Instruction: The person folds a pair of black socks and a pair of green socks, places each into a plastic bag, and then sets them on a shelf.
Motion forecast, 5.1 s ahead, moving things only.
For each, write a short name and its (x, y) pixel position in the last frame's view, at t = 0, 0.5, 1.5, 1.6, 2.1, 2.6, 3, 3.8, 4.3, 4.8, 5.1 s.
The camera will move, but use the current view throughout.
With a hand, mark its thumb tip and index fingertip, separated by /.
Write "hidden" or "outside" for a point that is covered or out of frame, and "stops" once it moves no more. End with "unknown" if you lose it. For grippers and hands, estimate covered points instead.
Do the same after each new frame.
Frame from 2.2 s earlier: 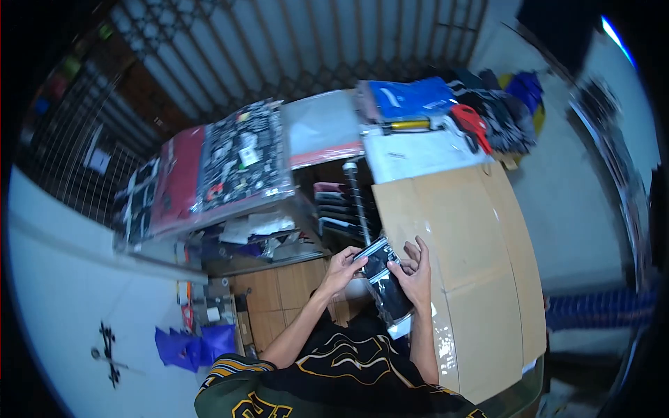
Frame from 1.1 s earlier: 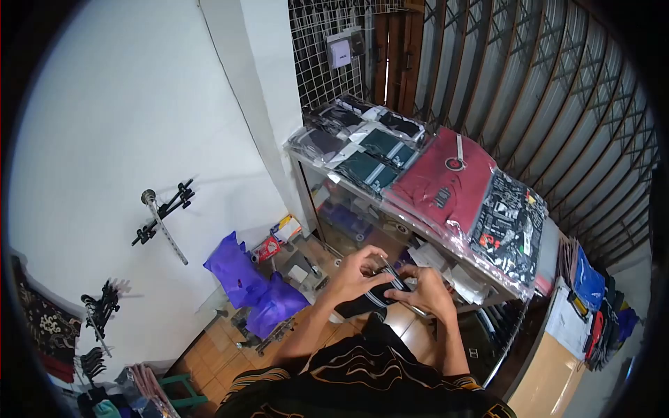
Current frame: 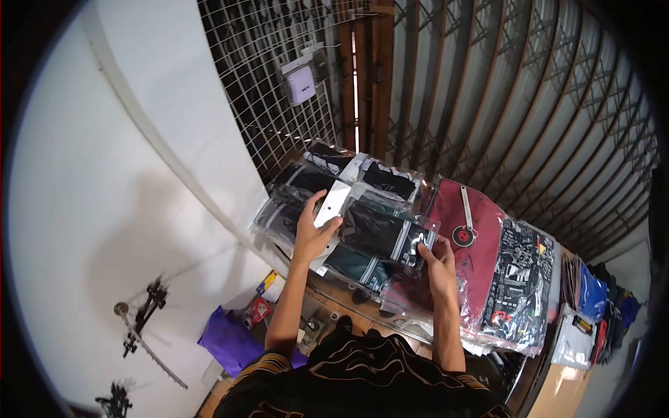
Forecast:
packaged black socks: (375, 228) (373, 210) (369, 207) (369, 207) (368, 208) (373, 203) (373, 203) (373, 203) hidden hidden hidden
left hand: (340, 219)/(327, 193) (335, 192)/(340, 186) (335, 195)/(337, 188) (335, 195)/(337, 188) (335, 195)/(338, 189) (340, 231)/(339, 223) (446, 396)/(455, 391) outside (575, 412)/(578, 409) (604, 359)/(609, 354) (607, 345)/(612, 344)
right hand: (420, 244)/(428, 235) (409, 222)/(429, 217) (388, 218)/(405, 191) (388, 217)/(399, 196) (386, 215)/(392, 204) (422, 278)/(431, 269) (469, 386)/(473, 382) outside outside outside outside

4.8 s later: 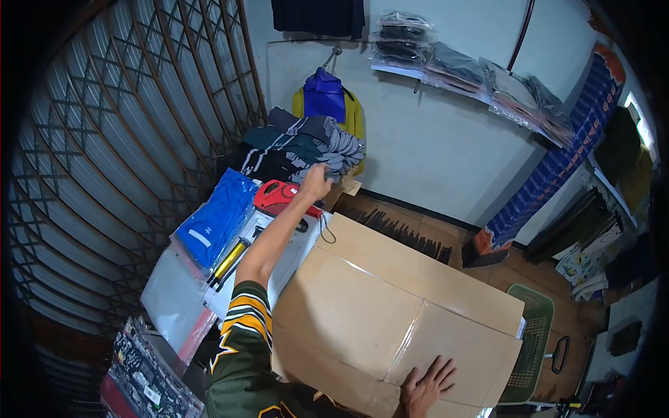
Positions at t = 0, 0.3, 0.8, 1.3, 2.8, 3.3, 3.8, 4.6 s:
pair of green and grey socks: (280, 140) (282, 140) (280, 139) (272, 129) (367, 362) (382, 341) (384, 342) (393, 344)
left hand: (328, 180)/(327, 167) (318, 163)/(323, 151) (298, 147)/(300, 143) (245, 103)/(254, 98) (332, 302)/(292, 297) (324, 317)/(304, 298) (325, 306)/(318, 298) (335, 311)/(325, 297)
right hand: (415, 372)/(443, 359) (413, 368)/(442, 357) (413, 368)/(442, 357) (415, 373)/(442, 361) (450, 411)/(457, 399) (446, 389)/(468, 373) (453, 387)/(468, 383) (465, 374)/(481, 365)

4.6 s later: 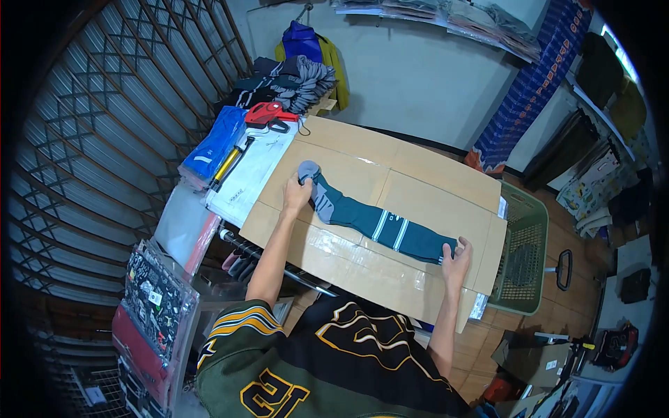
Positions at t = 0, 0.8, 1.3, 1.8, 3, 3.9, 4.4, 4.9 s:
pair of green and grey socks: (371, 220) (372, 222) (373, 224) (373, 225) (359, 218) (343, 213) (346, 215) (348, 217)
left hand: (310, 180)/(302, 173) (322, 211)/(317, 190) (324, 207)/(312, 182) (351, 218)/(338, 188) (394, 252)/(407, 226) (309, 205)/(298, 187) (321, 202)/(302, 182) (322, 202)/(304, 185)
right hand: (446, 245)/(462, 237) (445, 247)/(461, 241) (446, 248)/(464, 236) (432, 254)/(461, 240) (408, 226)/(427, 220) (379, 217)/(395, 208) (362, 230)/(391, 209) (355, 240)/(366, 204)

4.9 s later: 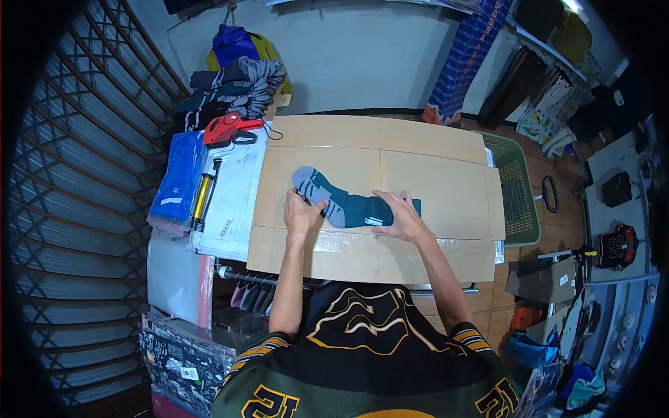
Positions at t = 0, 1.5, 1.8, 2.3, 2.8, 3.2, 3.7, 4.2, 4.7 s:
pair of green and grey socks: (355, 210) (389, 215) (384, 214) stops
clear plastic bag with white header: hidden hidden hidden hidden hidden hidden hidden (268, 380) (288, 365)
left hand: (325, 203)/(298, 192) (380, 240)/(394, 197) (390, 245)/(384, 207) (382, 245)/(370, 227) (323, 336)/(314, 334) (266, 382)/(265, 382) (251, 370)/(248, 374) (281, 388)/(281, 388) (275, 389)/(273, 386)
right hand: (376, 232)/(375, 192) (393, 238)/(414, 198) (398, 233)/(406, 208) (399, 231)/(405, 207) (344, 277)/(338, 266) (306, 350)/(300, 345) (312, 380)/(306, 373) (294, 387)/(295, 373) (319, 349)/(314, 346)

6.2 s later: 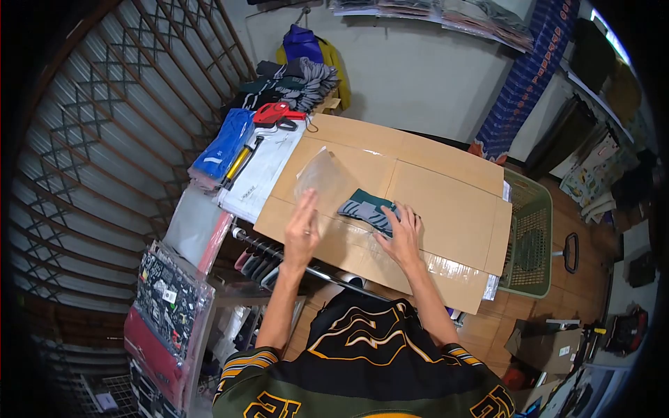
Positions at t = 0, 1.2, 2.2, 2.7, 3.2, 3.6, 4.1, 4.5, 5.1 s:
pair of green and grey socks: (373, 212) (387, 230) (377, 230) (369, 222) (363, 206) (362, 208) (358, 190) (359, 185) (359, 175)
clear plastic bag with white header: (322, 181) (351, 169) (350, 166) (345, 166) (344, 166) (347, 168) (349, 170) stops
left hand: (315, 213)/(315, 193) (353, 214)/(361, 204) (345, 206)/(345, 198) (343, 212)/(333, 189) (345, 212)/(335, 187) (344, 218)/(339, 192) stops
right hand: (378, 236)/(385, 208) (384, 243)/(399, 218) (365, 238)/(378, 213) (351, 240)/(368, 215) (346, 218)/(363, 197) (349, 241)/(355, 217) (347, 221)/(353, 199) (347, 222)/(355, 199) (349, 222)/(355, 192)

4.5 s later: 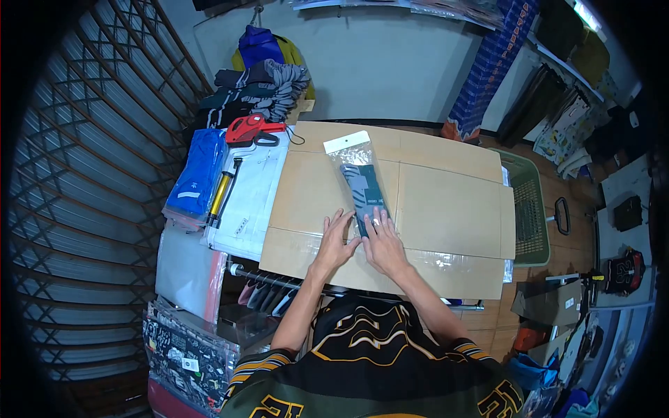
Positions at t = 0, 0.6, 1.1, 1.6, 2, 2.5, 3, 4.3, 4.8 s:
pair of green and grey socks: (366, 196) (362, 186) (363, 186) (362, 186) (364, 187) (370, 191) (370, 192) (389, 221) (398, 252)
clear plastic bag with white header: (360, 182) (359, 180) (360, 180) (360, 178) (362, 181) (369, 185) (369, 185) (388, 222) (399, 259)
left hand: (359, 241)/(353, 212) (359, 240)/(352, 211) (361, 236)/(348, 206) (352, 222)/(342, 207) (350, 225)/(351, 222) (355, 229)/(355, 227) (351, 220)/(347, 226) (373, 230)/(369, 222) (377, 218)/(373, 214)
right hand: (365, 241)/(368, 215) (366, 240)/(366, 207) (375, 243)/(371, 223) (388, 217)/(397, 210) (396, 218)/(392, 215) (394, 227)/(394, 224) (393, 215)/(397, 224) (403, 225)/(406, 215) (395, 224)/(407, 203)

